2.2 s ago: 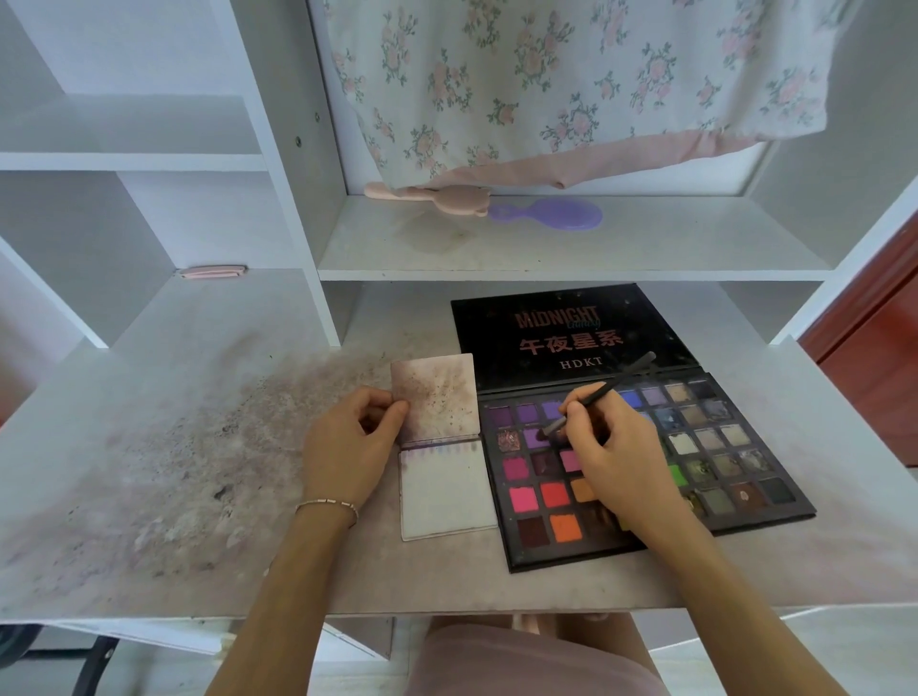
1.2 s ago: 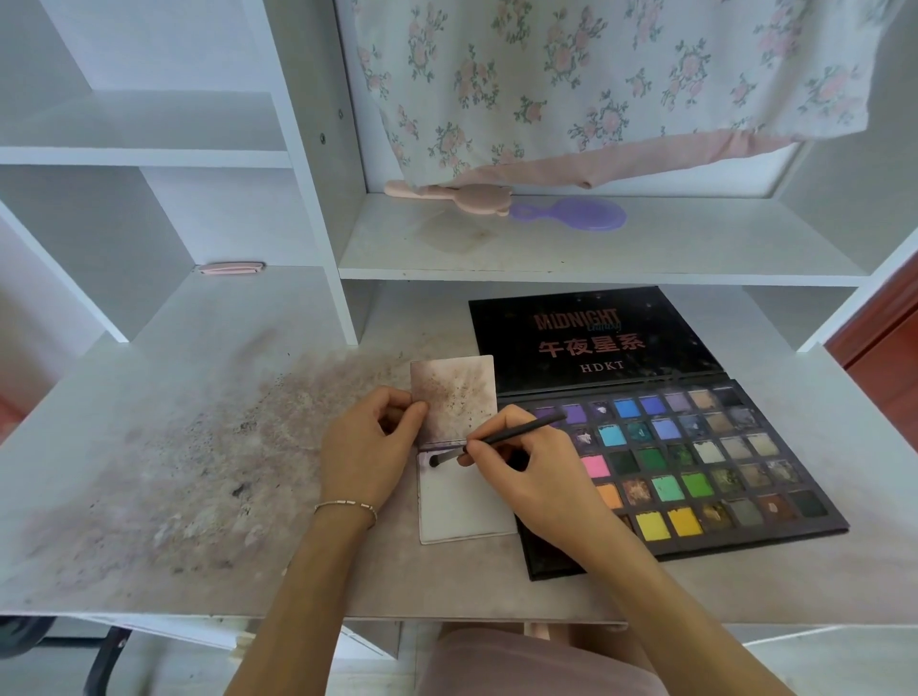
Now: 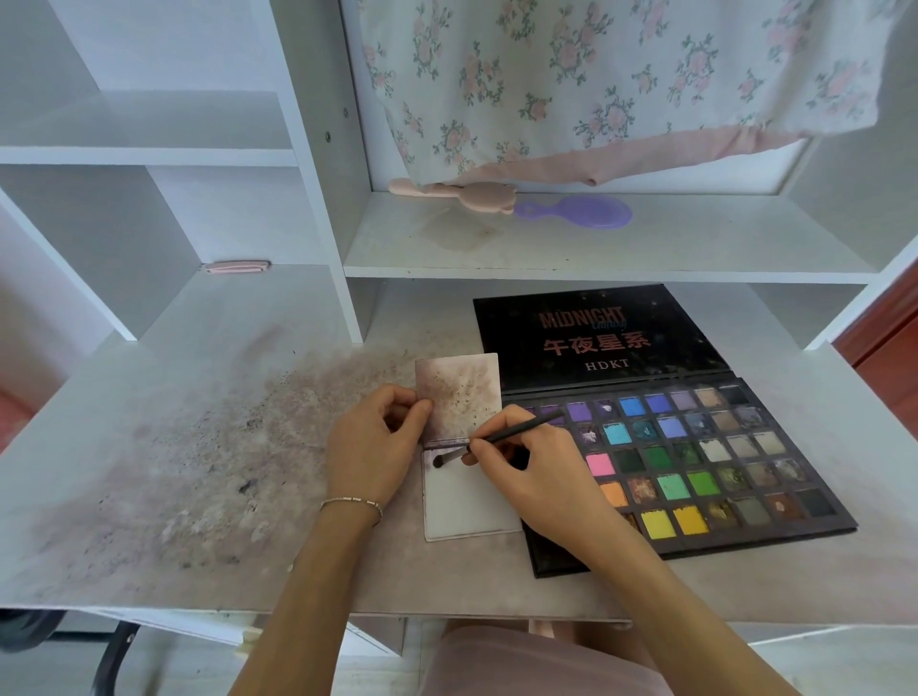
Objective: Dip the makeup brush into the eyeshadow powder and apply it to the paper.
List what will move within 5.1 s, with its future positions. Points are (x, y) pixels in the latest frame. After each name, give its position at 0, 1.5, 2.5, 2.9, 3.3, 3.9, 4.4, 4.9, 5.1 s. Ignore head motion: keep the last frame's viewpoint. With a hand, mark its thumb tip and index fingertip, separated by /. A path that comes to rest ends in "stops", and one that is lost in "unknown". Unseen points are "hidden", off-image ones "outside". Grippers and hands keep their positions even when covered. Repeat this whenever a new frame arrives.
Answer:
black makeup brush: (498, 436) (653, 404) (661, 416) (657, 417) (660, 415) (516, 434) (506, 442) stops
right hand: (468, 440)/(465, 443) (605, 400)/(586, 395) (616, 422)/(611, 426) (615, 422)/(610, 430) (621, 415)/(612, 418) (480, 441)/(479, 442) (473, 449)/(472, 451) stops

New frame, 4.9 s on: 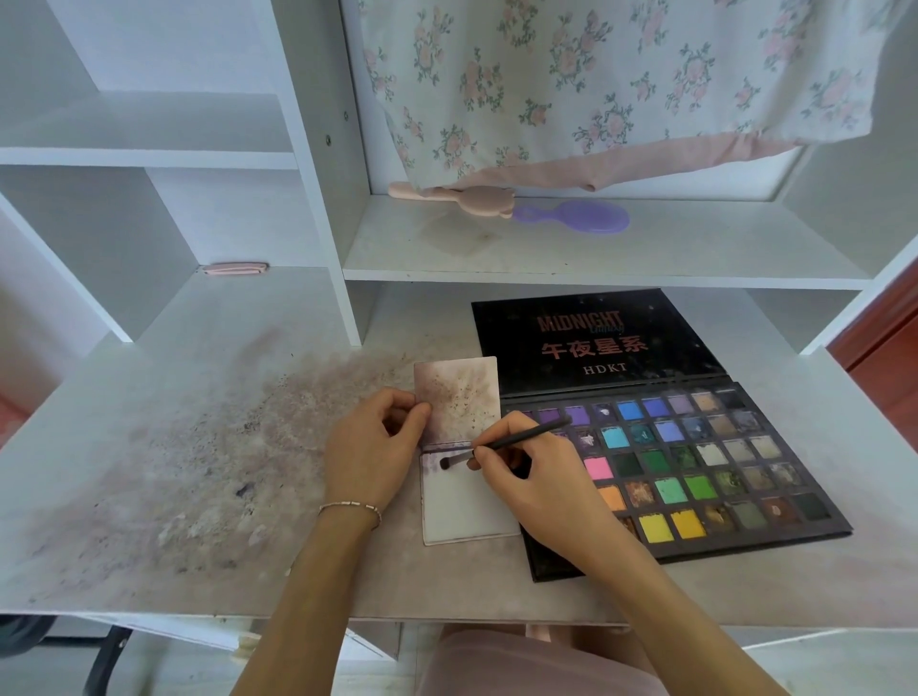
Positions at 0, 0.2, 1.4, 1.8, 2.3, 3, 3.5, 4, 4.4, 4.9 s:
black makeup brush: (503, 442) (505, 445) (531, 423) (673, 398) (683, 403) (669, 414) (567, 421) (519, 432) (512, 437) (511, 439)
right hand: (471, 448)/(470, 450) (471, 450)/(470, 451) (495, 425)/(489, 422) (625, 394)/(611, 385) (640, 413)/(637, 421) (630, 423)/(625, 431) (537, 425)/(535, 428) (482, 437)/(485, 440) (477, 443)/(480, 451) (476, 446)/(480, 453)

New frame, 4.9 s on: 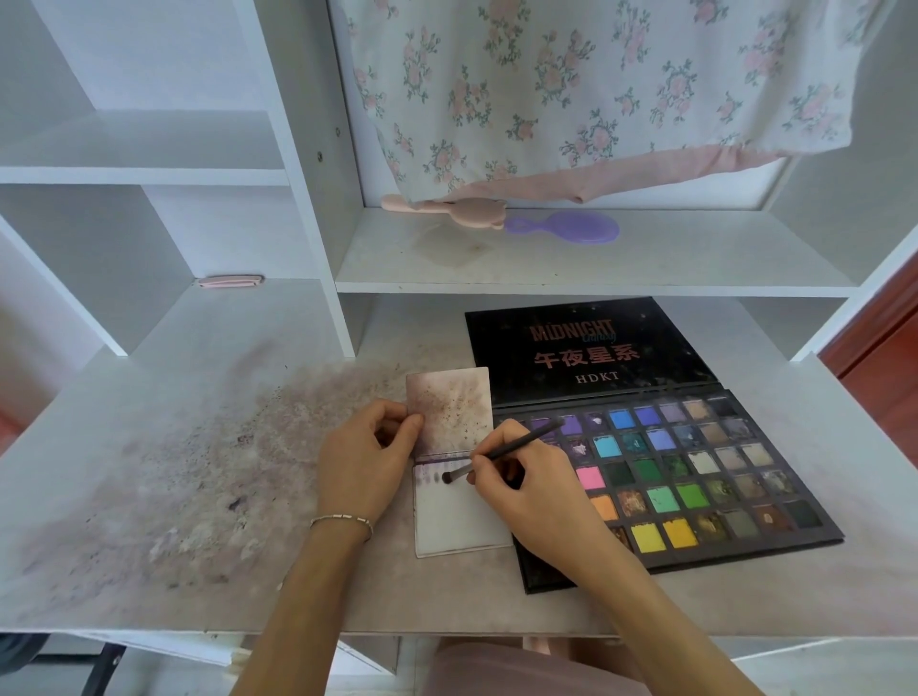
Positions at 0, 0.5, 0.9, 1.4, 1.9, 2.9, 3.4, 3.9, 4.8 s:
black makeup brush: (502, 449) (504, 449) (503, 448) (573, 424) (722, 412) (709, 418) (569, 421) (511, 444) (509, 448)
right hand: (468, 457)/(471, 464) (469, 454)/(470, 461) (469, 453)/(470, 460) (529, 423)/(512, 418) (671, 415)/(670, 422) (657, 423)/(655, 426) (528, 424)/(527, 432) (472, 451)/(473, 458) (471, 455)/(475, 466)

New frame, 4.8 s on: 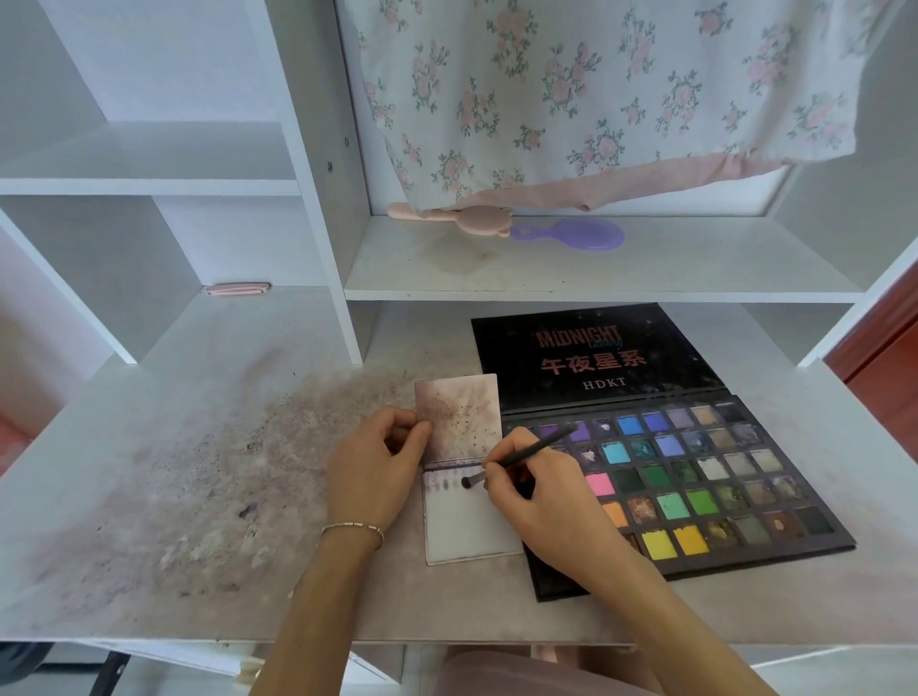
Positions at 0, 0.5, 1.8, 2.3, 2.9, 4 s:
black makeup brush: (519, 455) (521, 453) (752, 439) (754, 442) (610, 440) (540, 450)
right hand: (481, 462)/(486, 473) (483, 460)/(485, 470) (702, 431)/(695, 433) (700, 435)/(698, 442) (565, 444)/(567, 444) (510, 451)/(507, 456)

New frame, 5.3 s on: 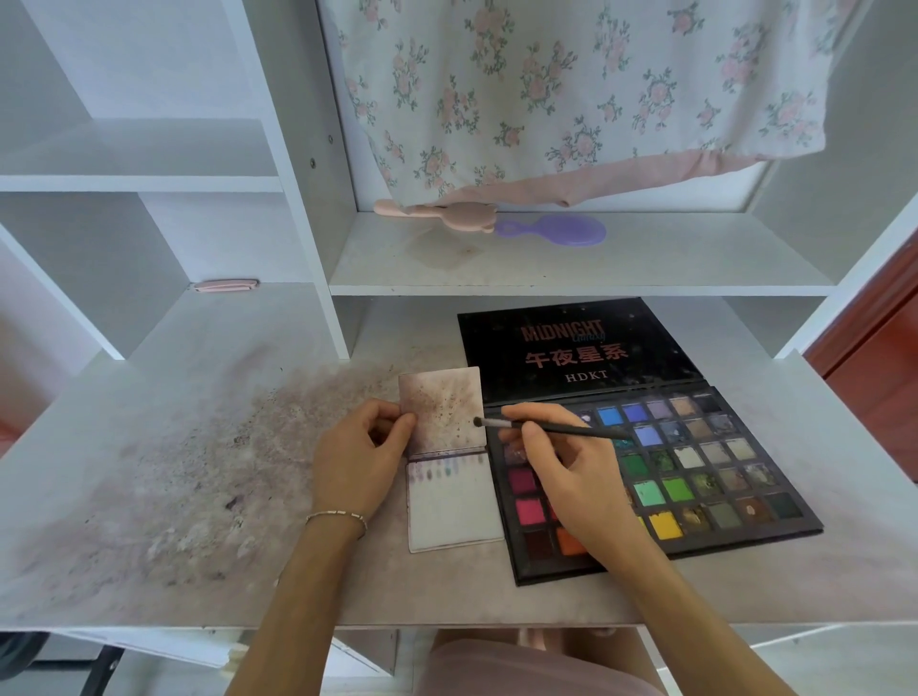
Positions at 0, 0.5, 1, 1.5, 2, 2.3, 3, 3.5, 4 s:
black makeup brush: (554, 428) (733, 419) (741, 423) (743, 425) (730, 426) (593, 428) (524, 442) stops
right hand: (519, 422)/(500, 412) (680, 413)/(674, 412) (694, 420)/(693, 427) (698, 420)/(695, 421) (676, 423)/(677, 423) (551, 434)/(550, 437) (488, 448)/(489, 454) stops

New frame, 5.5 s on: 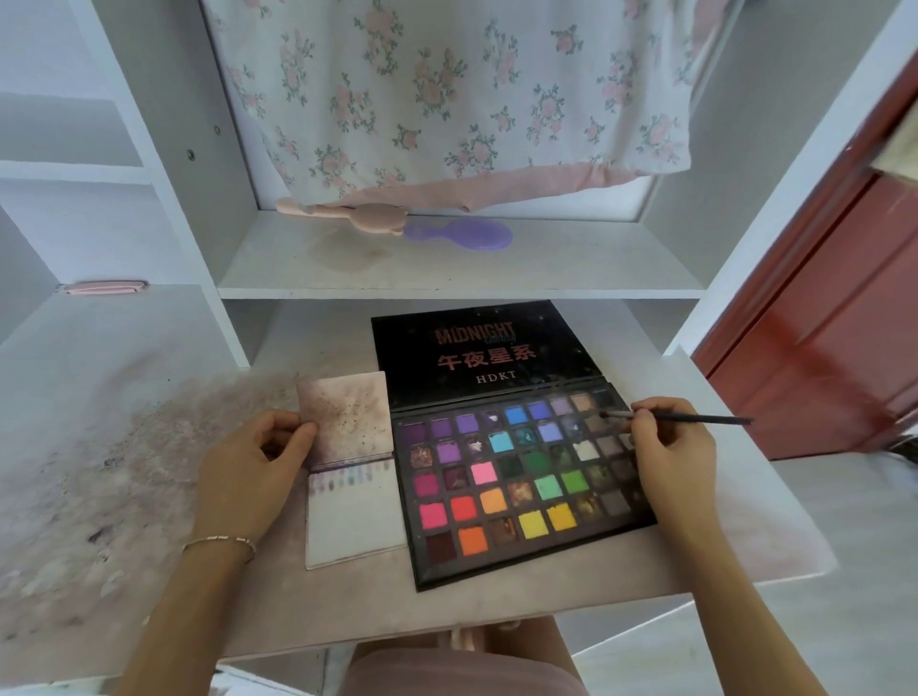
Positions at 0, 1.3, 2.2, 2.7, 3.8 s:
black makeup brush: (673, 418) (481, 439) (430, 445) (430, 449) (615, 427)
right hand: (640, 407)/(633, 408) (442, 445)/(436, 451) (400, 451)/(397, 458) (400, 456)/(398, 463) (571, 411)/(569, 412)

